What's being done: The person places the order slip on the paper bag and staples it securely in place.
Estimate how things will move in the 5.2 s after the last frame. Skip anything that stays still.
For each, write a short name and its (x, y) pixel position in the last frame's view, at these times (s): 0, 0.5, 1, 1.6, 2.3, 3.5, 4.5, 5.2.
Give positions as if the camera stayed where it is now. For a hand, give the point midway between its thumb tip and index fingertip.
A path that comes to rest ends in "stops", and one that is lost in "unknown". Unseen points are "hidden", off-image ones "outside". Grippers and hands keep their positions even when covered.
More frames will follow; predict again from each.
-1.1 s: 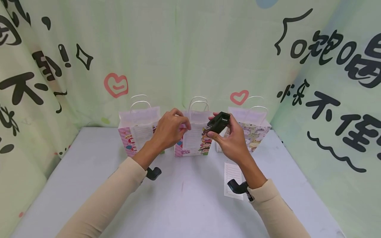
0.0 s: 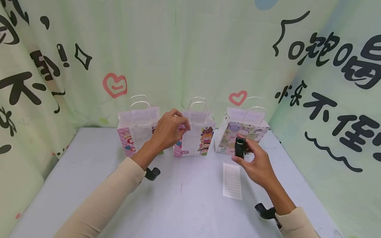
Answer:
black stapler: (240, 147) (252, 160) (256, 170) (258, 177) (258, 179) (262, 184) stops
white paper order slip: (232, 181) (232, 181) (232, 181) (232, 181) (232, 181) (232, 181) (233, 180) (240, 163)
left hand: (193, 129) (193, 129) (193, 129) (193, 129) (199, 128) (241, 132) stops
right hand: (239, 146) (251, 157) (256, 167) (258, 175) (258, 177) (238, 172) (238, 172) (246, 157)

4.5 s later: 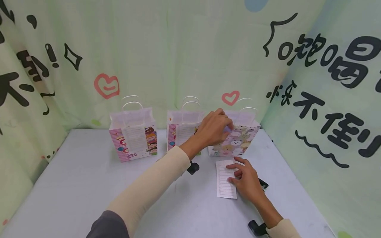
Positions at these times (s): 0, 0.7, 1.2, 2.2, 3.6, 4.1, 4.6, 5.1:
black stapler: (258, 182) (258, 182) (258, 182) (258, 182) (250, 177) (249, 164) (250, 157) (251, 146)
white paper order slip: (226, 179) (232, 162) (233, 147) (234, 141) stops
right hand: (232, 171) (239, 156) (241, 143) (251, 151) (249, 178) (248, 163) (247, 154) (249, 144)

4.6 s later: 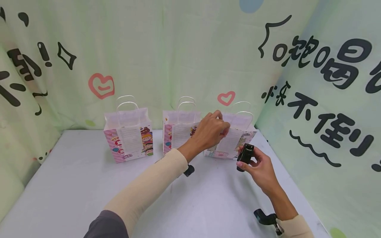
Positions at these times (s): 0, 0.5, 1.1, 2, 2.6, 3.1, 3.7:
black stapler: (245, 157) (246, 146) (248, 131) (242, 126) (246, 126) (262, 139) (261, 155)
right hand: (243, 154) (244, 144) (245, 130) (239, 125) (244, 124) (259, 134) (259, 151)

